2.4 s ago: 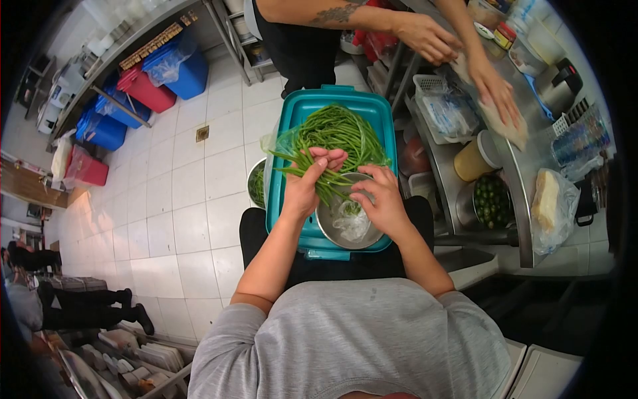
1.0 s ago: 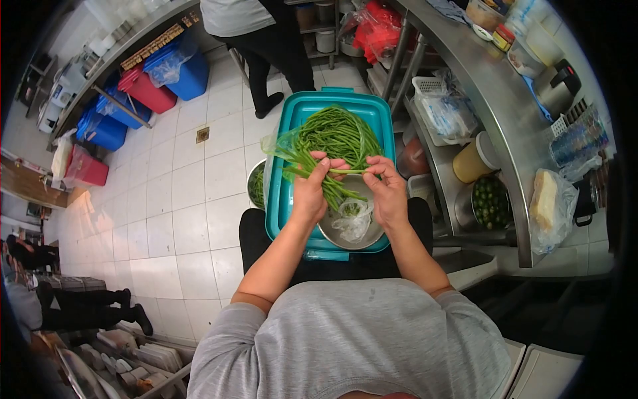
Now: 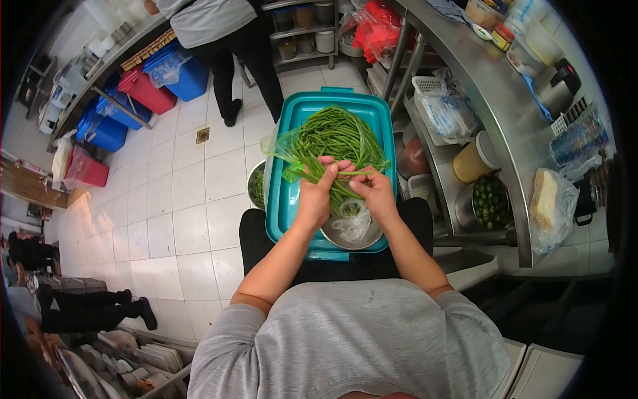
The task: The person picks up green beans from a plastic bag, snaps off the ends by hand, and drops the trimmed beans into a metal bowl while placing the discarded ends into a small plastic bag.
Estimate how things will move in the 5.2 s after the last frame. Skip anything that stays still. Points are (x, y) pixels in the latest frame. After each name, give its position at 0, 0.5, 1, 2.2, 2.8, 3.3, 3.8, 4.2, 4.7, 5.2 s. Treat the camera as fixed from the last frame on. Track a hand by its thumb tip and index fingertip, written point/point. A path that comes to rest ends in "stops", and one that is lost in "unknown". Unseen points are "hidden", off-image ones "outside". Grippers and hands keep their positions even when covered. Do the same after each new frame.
bunch of green beans: (321, 179) (311, 173) (311, 172) (285, 184) (332, 195) (249, 165) (238, 162) hidden hidden hidden
left hand: (333, 166)/(330, 158) (314, 157)/(312, 152) (314, 158)/(318, 157) (278, 157)/(283, 156) (336, 173)/(344, 174) (245, 150)/(250, 154) (237, 149)/(228, 156) (240, 152)/(226, 158) (332, 144)/(332, 132) (351, 156)/(356, 138)
right hand: (349, 186)/(351, 184) (354, 186)/(355, 189) (362, 183)/(362, 193) (347, 198)/(347, 199) (343, 198)/(340, 195) (370, 177)/(366, 178) (375, 191)/(373, 193) (371, 186)/(370, 189) (357, 198)/(361, 196) (364, 204)/(367, 202)

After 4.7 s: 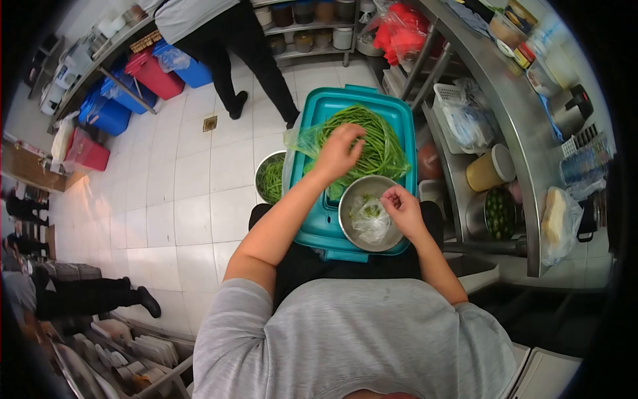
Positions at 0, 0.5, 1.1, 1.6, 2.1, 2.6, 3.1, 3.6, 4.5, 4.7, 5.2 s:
bunch of green beans: hidden hidden (351, 129) (362, 164) (383, 211) (377, 218) (378, 214) (369, 218) (365, 170) (369, 176) (351, 172)
left hand: (362, 144)/(363, 132) (373, 157)/(379, 140) (358, 138)/(362, 124) (366, 171)/(361, 158) (393, 212)/(397, 215) (387, 205)/(393, 209) (370, 191)/(393, 199) (374, 195)/(376, 187) (384, 164)/(375, 160) (386, 175)/(377, 170) (350, 153)/(351, 156)
right hand: (382, 200)/(386, 199) (388, 207)/(391, 205) (393, 207)/(395, 207) (387, 184)/(417, 148) (377, 172)/(368, 173) (380, 178)/(370, 182) (371, 180)/(357, 185) (366, 180)/(356, 191) (403, 171)/(377, 170) (402, 169)/(378, 170) (369, 204)/(362, 200)

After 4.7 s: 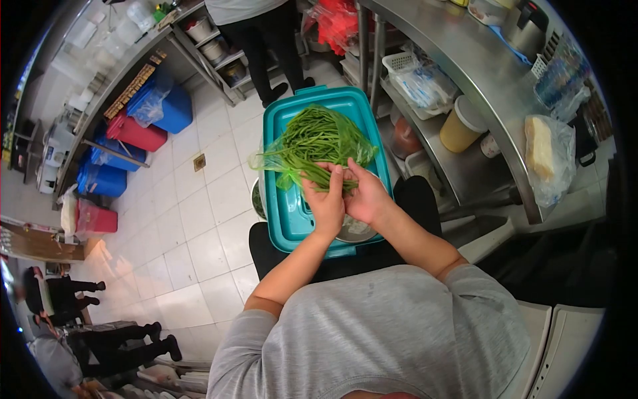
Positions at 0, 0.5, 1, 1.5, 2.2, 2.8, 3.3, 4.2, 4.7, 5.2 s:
bunch of green beans: (319, 174) (305, 175) (308, 175) (305, 176) (307, 176) stops
left hand: (333, 167)/(324, 165) (297, 159)/(302, 160) (313, 164)/(313, 166) (304, 165)/(310, 166) (303, 163)/(316, 160) (297, 162)/(307, 161) (307, 167)/(318, 165) (301, 166)/(311, 167) (302, 167)/(311, 169) (301, 165)/(311, 163)
right hand: (352, 155)/(329, 165) (331, 199)/(326, 198) (331, 192)/(330, 194) (339, 186)/(342, 187) (353, 168)/(351, 172) (342, 174)/(340, 174) (347, 172)/(350, 177) (329, 192)/(326, 187) (341, 187)/(338, 184) (337, 191)/(342, 190)

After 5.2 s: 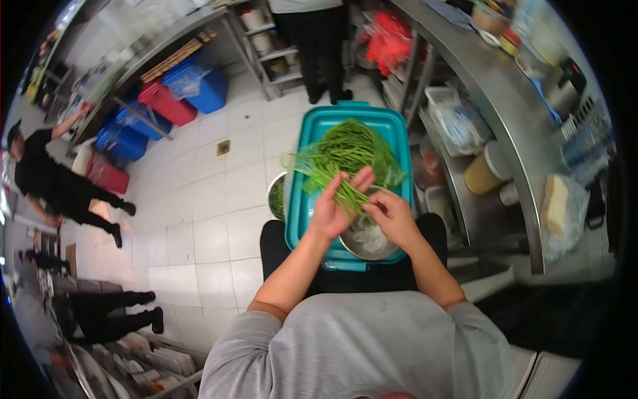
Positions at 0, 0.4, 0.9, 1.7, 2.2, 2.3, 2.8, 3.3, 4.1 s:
bunch of green beans: (341, 191) (343, 191) (342, 192) (340, 192) (328, 188) (327, 186) (336, 188) stops
left hand: (337, 175)/(348, 175) (340, 176)/(351, 178) (341, 177)/(351, 180) (335, 176)/(345, 178) (328, 175)/(336, 179) (326, 173)/(334, 178) (332, 174)/(341, 173) (345, 178)/(355, 178) (337, 175)/(348, 176)

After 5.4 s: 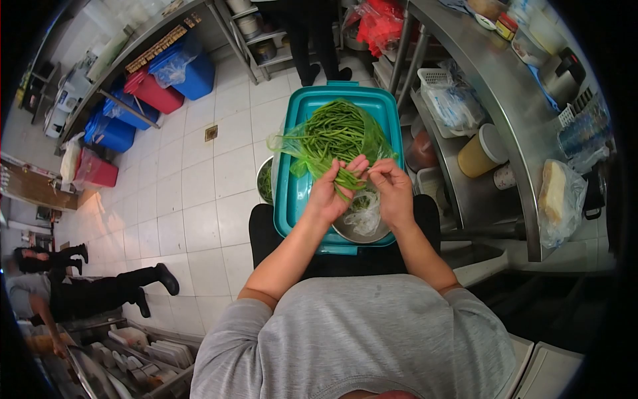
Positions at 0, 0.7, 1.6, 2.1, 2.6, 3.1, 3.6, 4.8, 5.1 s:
bunch of green beans: (334, 174) (323, 171) (347, 173) (348, 180) (351, 174) (351, 175) (350, 177) (341, 174) (341, 177)
left hand: (331, 159)/(341, 161) (315, 156)/(327, 152) (358, 179)/(357, 179) (346, 190)/(345, 174) (350, 188)/(347, 170) (351, 188)/(346, 168) (350, 191)/(346, 172) (348, 180)/(348, 177) (347, 180)/(349, 179)
right hand: (372, 174)/(371, 172) (348, 194)/(352, 189) (369, 175)/(370, 165) (364, 185)/(363, 180) (360, 183)/(361, 181) (361, 182)/(362, 179) (363, 183)/(364, 182) (372, 174)/(373, 168) (367, 181)/(368, 175)

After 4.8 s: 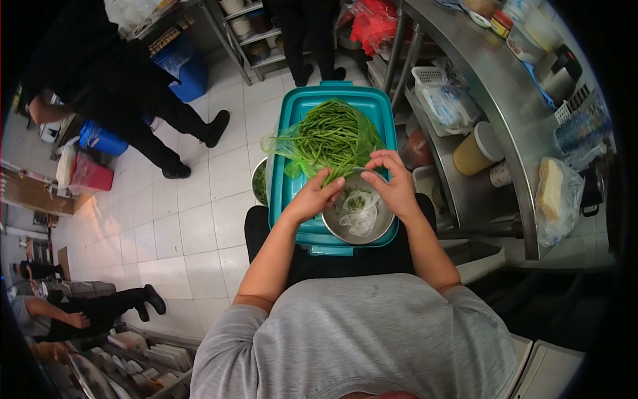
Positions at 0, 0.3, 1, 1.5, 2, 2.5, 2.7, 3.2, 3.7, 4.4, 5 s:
bunch of green beans: (335, 176) (336, 179) (337, 179) (331, 179) (325, 187) (331, 196) (323, 198) (321, 203) (247, 173) hidden hidden
left hand: (342, 181)/(343, 178) (342, 181)/(344, 180) (344, 183)/(342, 185) (338, 179)/(336, 182) (334, 188)/(330, 193) (338, 201)/(331, 201) (330, 198)/(327, 201) (331, 199)/(334, 197) (261, 167)/(255, 168) (263, 143)/(249, 134) (348, 154)/(345, 121)
right hand: (366, 175)/(368, 169) (362, 182)/(362, 176) (353, 185)/(357, 181) (359, 178)/(359, 175) (356, 206)/(356, 202) (356, 184)/(357, 179) (367, 172)/(369, 171) (343, 202)/(345, 198) (371, 174)/(368, 175) (365, 196)/(367, 193) (365, 206)/(366, 202)

